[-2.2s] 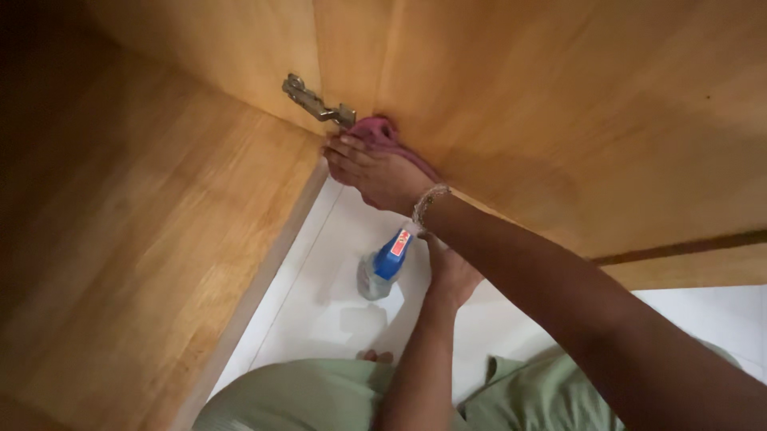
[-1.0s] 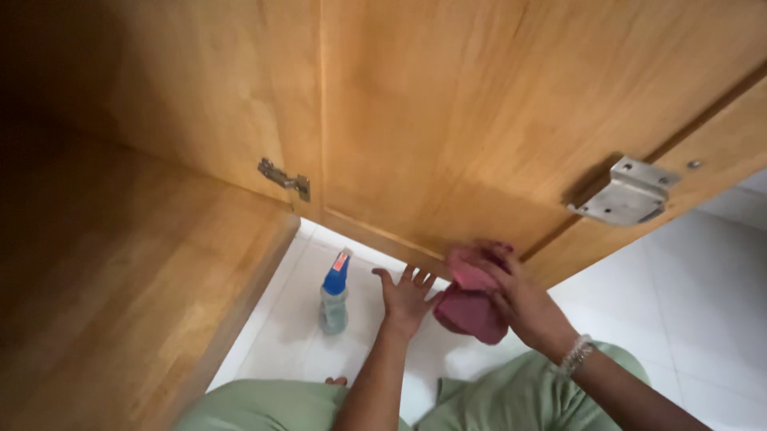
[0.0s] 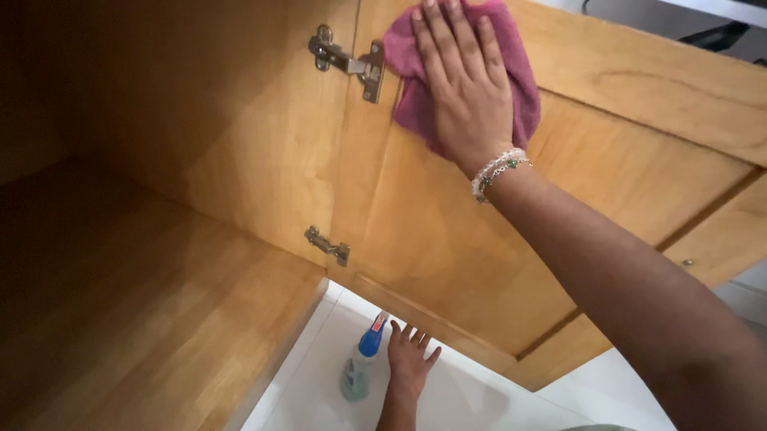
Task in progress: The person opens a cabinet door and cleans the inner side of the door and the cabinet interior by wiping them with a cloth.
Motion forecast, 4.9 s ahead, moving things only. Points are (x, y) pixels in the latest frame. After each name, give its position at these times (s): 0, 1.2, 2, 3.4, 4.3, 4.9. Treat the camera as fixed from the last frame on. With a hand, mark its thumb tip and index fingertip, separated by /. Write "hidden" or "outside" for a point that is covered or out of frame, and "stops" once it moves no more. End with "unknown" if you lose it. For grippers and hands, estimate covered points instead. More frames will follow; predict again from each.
pink cleaning cloth: (461, 74) (400, 61) (384, 197) (435, 137) (418, 202) (402, 274)
left hand: (393, 322)/(417, 317) (398, 324)/(419, 312) (395, 331)/(417, 320) (394, 328)/(417, 320) (392, 335)/(417, 325) (393, 338)/(422, 327)
right hand: (440, 87)/(423, 14) (375, 101)/(345, 52) (358, 222)/(343, 194) (423, 131)/(410, 99) (395, 219)/(384, 186) (378, 291)/(365, 264)

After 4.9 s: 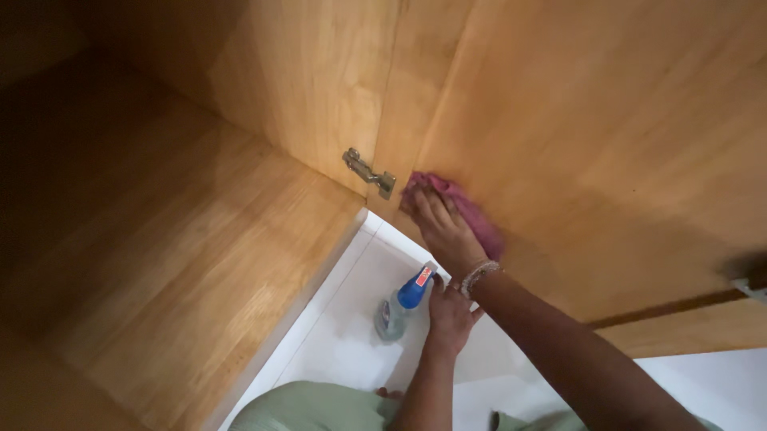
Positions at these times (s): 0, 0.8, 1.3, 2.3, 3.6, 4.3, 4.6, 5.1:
pink cleaning cloth: (455, 210) (464, 218) (502, 146) (572, 138) (572, 188) outside outside outside
right hand: (424, 226)/(412, 194) (436, 242)/(425, 221) (484, 181)/(471, 139) (524, 170)/(499, 129) (571, 231)/(541, 204) unknown

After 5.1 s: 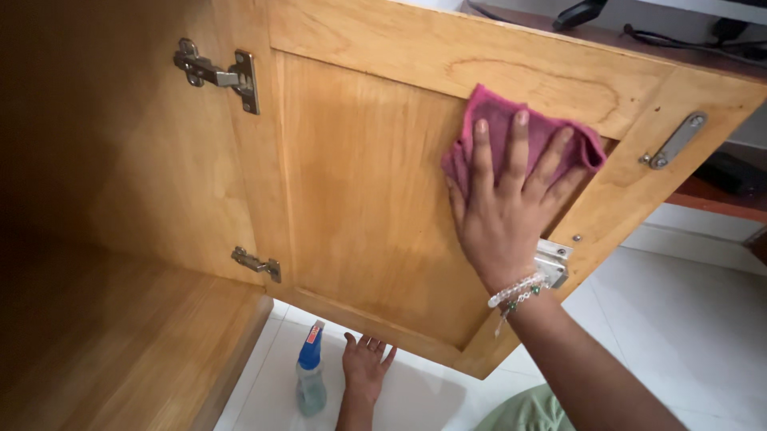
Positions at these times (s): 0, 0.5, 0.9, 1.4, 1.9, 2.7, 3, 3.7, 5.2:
pink cleaning cloth: (518, 146) (492, 190) (469, 229) (454, 267) (446, 308) (449, 272) (590, 136) (554, 242) (593, 322)
right hand: (449, 173)/(481, 121) (434, 212)/(458, 173) (422, 248)/(437, 215) (419, 290)/(426, 260) (426, 335)/(422, 303) (445, 315)/(422, 288) (536, 185)/(535, 141) (525, 278)/(521, 239) (581, 328)/(581, 285)

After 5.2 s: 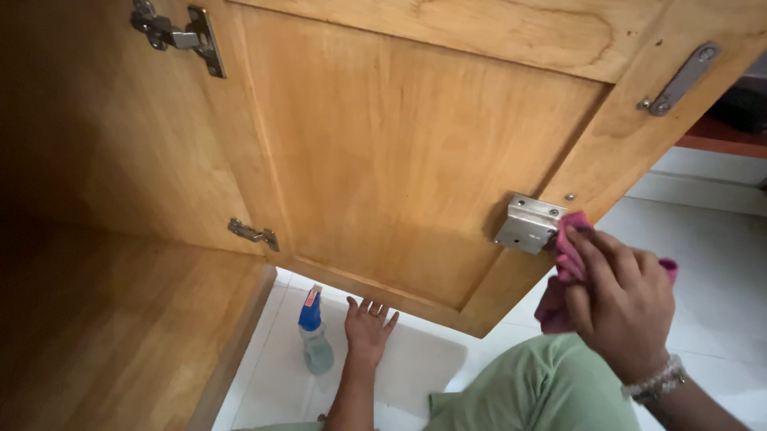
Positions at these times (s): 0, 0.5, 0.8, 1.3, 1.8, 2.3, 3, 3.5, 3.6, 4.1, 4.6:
pink cleaning cloth: (585, 273) (486, 330) (435, 322) (315, 364) (259, 415) outside outside outside outside outside outside
spray bottle with blue nozzle: (314, 334) (314, 334) (314, 334) (314, 334) (321, 298) (272, 356) (261, 394) (217, 364) (224, 348) (229, 369) (164, 353)
left hand: (349, 297)/(374, 289) (374, 308)/(386, 320) (373, 329)/(402, 319) (256, 404)/(271, 390) outside/(218, 416) outside outside outside outside outside (62, 420)/(71, 414)
right hand: (573, 279)/(574, 236) (509, 307)/(481, 290) (460, 293)/(426, 284) (357, 319)/(327, 318) (286, 319)/(317, 301) (249, 326)/(259, 330) (192, 401)/(209, 394) (139, 360)/(147, 353) (154, 332)/(163, 330) (147, 365)/(155, 345) (56, 347)/(73, 348)

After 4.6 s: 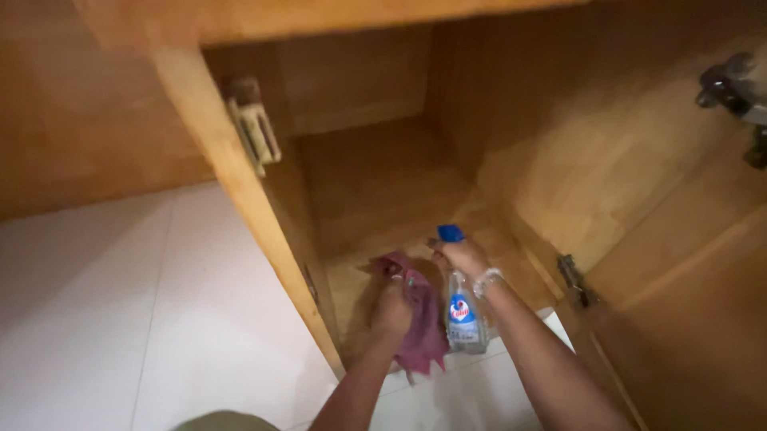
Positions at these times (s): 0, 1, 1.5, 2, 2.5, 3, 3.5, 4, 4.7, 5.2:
pink cleaning cloth: (415, 314) (416, 327) (418, 326) (413, 328) (404, 343) (401, 344) (397, 339) (417, 359) (461, 289) (464, 298)
spray bottle with blue nozzle: (460, 297) (494, 397) (442, 401) (372, 426) (247, 419) (280, 402) (289, 410) stops
left hand: (409, 280)/(408, 282) (428, 334)/(399, 309) (416, 333)/(397, 309) (421, 350)/(398, 322) (412, 364)/(387, 336) (402, 355)/(389, 338) (401, 361)/(396, 342) (412, 317)/(400, 336) (392, 269)/(396, 266) (401, 311)/(403, 304)
right hand: (435, 242)/(438, 250) (485, 340)/(489, 347) (427, 388)/(429, 380) outside/(337, 429) outside/(211, 426) outside/(254, 397) (366, 402)/(361, 383) (441, 394)/(465, 366) (523, 282)/(531, 277) (536, 307)/(540, 295)

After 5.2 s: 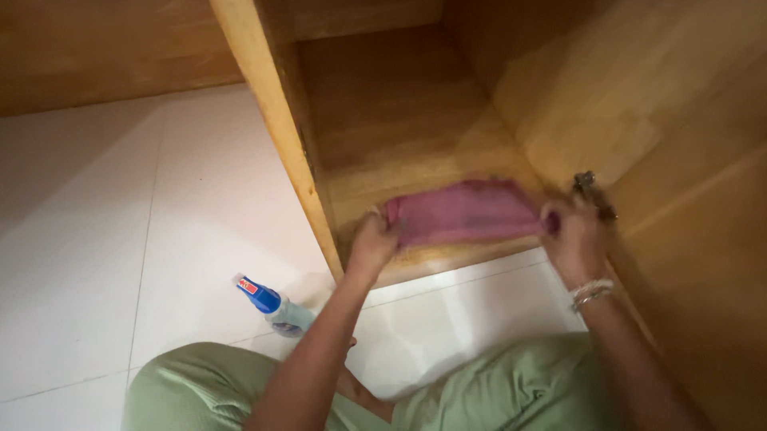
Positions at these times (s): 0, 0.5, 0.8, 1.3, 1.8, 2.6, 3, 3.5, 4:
pink cleaning cloth: (467, 213) (456, 225) (417, 232) (387, 228) (394, 215) (511, 199) (450, 207) (372, 214) (404, 173)
left hand: (399, 222)/(402, 216) (405, 254)/(397, 246) (390, 250)/(382, 241) (381, 225)/(365, 198) (383, 226)/(358, 209) (390, 240)/(365, 213) (388, 238)/(362, 213) (374, 218)/(348, 194) (381, 217)/(356, 190)
right hand: (543, 227)/(550, 214) (513, 227)/(520, 213) (439, 230)/(433, 200) (363, 241)/(361, 213) (396, 205)/(392, 190) (505, 192)/(519, 182) (423, 222)/(448, 199) (348, 226)/(342, 196) (391, 166)/(390, 159)

